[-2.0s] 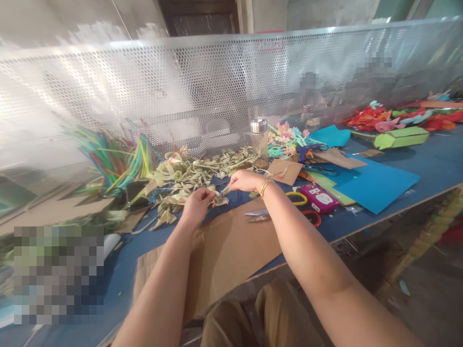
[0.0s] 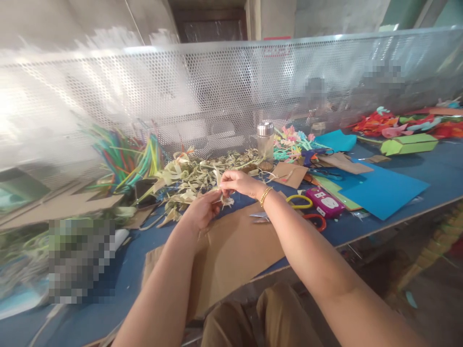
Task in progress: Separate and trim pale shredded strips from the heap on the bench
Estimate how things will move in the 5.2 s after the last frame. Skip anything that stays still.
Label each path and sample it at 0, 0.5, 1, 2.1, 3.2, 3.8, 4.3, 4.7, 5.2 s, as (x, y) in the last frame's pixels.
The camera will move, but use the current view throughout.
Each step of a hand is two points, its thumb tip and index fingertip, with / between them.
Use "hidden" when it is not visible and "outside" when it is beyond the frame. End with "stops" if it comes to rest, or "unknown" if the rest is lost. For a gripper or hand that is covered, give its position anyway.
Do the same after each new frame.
pale leaf-like strip bunch: (221, 188) (206, 172) (214, 170) (216, 170) (213, 172) (217, 168) (223, 168) (222, 168) (211, 169)
scissors with yellow and orange handles: (295, 211) (295, 211) (295, 211) (295, 211) (290, 228) (238, 227) (236, 222) (236, 224) (249, 200)
left hand: (224, 191)/(225, 193) (218, 189)/(213, 191) (219, 188)/(212, 190) (219, 189)/(212, 189) (219, 191)/(206, 192) (219, 188)/(210, 187) (222, 190)/(214, 188) (220, 189)/(212, 187) (216, 188)/(209, 186)
right hand: (221, 188)/(223, 188) (218, 196)/(220, 184) (221, 191)/(222, 192) (225, 188)/(225, 188) (285, 236)/(276, 229) (236, 215)/(227, 233) (234, 207)/(225, 224) (232, 211)/(229, 224) (251, 209)/(255, 196)

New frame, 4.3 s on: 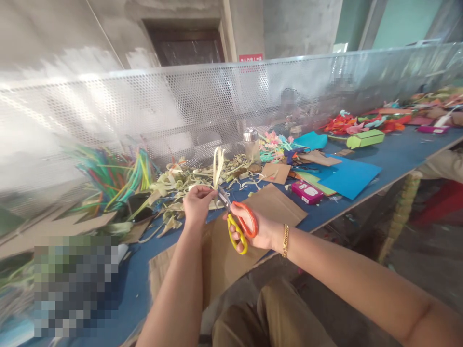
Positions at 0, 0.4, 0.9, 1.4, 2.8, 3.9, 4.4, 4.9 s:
pale leaf-like strip bunch: (217, 173) (216, 172) (206, 175) (209, 174) (204, 177) (213, 174) (217, 177) (205, 181)
scissors with yellow and orange handles: (234, 217) (235, 218) (244, 198) (243, 200) (250, 192) stops
left hand: (218, 192)/(210, 192) (216, 191)/(208, 191) (212, 191)/(205, 190) (215, 192)/(210, 189) (212, 189)/(206, 194) (212, 189)/(213, 193) (208, 186)/(210, 190) (212, 189)/(210, 191)
right hand: (231, 204)/(226, 220) (230, 208)/(228, 220) (246, 205)/(248, 194) (224, 182)/(228, 185) (207, 181)/(211, 184) (214, 188)/(204, 183) (214, 188)/(213, 190) (212, 187)/(212, 190)

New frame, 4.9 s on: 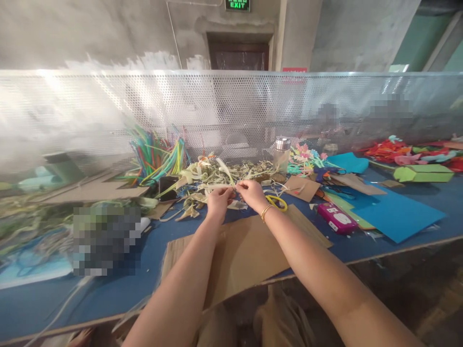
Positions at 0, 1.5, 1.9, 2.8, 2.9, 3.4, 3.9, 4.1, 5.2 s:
left hand: (235, 188)/(232, 190) (234, 186)/(230, 190) (234, 189)/(228, 190) (222, 180)/(231, 186) (222, 182)/(230, 184) (232, 187)/(228, 186) (226, 182)/(228, 191) (232, 183)/(234, 191) (229, 184)/(229, 190)

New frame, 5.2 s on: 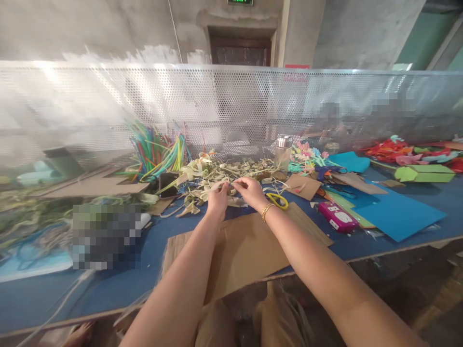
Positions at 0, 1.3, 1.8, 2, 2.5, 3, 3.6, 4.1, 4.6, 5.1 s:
pale leaf-like strip bunch: (230, 183) (235, 183) (232, 181) (232, 181) (229, 180) (225, 180) (223, 180) (220, 181) (222, 181) (234, 180)
left hand: (230, 182)/(230, 187) (238, 186)/(233, 189) (231, 187)/(228, 193) (231, 184)/(226, 192) (228, 181)/(222, 191) (226, 181)/(222, 189) (223, 182)/(220, 188) unknown
right hand: (235, 185)/(234, 185) (237, 183)/(235, 183) (233, 186)/(230, 185) (233, 185)/(231, 184) (230, 187)/(228, 186) (228, 188)/(227, 190) (226, 189)/(224, 191) (219, 198)/(217, 200) (231, 183)/(231, 185) (239, 177)/(240, 183)

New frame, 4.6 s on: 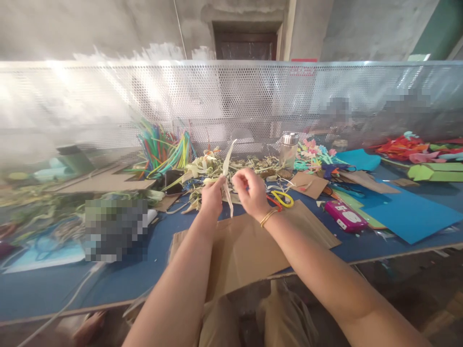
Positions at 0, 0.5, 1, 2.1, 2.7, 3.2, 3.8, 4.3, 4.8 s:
pale leaf-like strip bunch: (226, 178) (237, 178) (240, 178) (234, 181) (241, 183) (235, 175) (239, 176) (232, 173) (231, 174)
left hand: (226, 176)/(225, 183) (239, 179)/(238, 182) (240, 180)/(238, 186) (239, 181)/(237, 183) (246, 185)/(244, 180) (236, 179)/(238, 182) (237, 180)/(238, 180) (237, 181)/(238, 181) (238, 182)/(238, 187)
right hand: (235, 181)/(234, 182) (243, 174)/(244, 181) (241, 175)/(246, 184) (236, 178)/(241, 184) (242, 172)/(244, 178) (238, 179)/(239, 187) (240, 180)/(237, 183) (241, 178)/(236, 171) (240, 181)/(236, 176)

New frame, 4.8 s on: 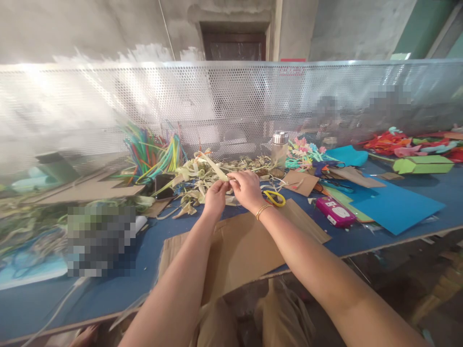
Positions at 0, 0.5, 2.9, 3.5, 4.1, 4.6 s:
pale leaf-like strip bunch: (223, 175) (225, 180) (230, 180) (234, 174) (223, 179) (229, 179)
left hand: (230, 183)/(231, 188) (230, 184)/(229, 189) (194, 186)/(189, 192) (230, 187)/(231, 180) (229, 184)/(228, 185) (230, 188)/(230, 187)
right hand: (232, 182)/(228, 178) (231, 183)/(230, 184) (235, 184)/(233, 185) (241, 179)/(237, 179) (230, 182)/(228, 182) (232, 185)/(231, 186)

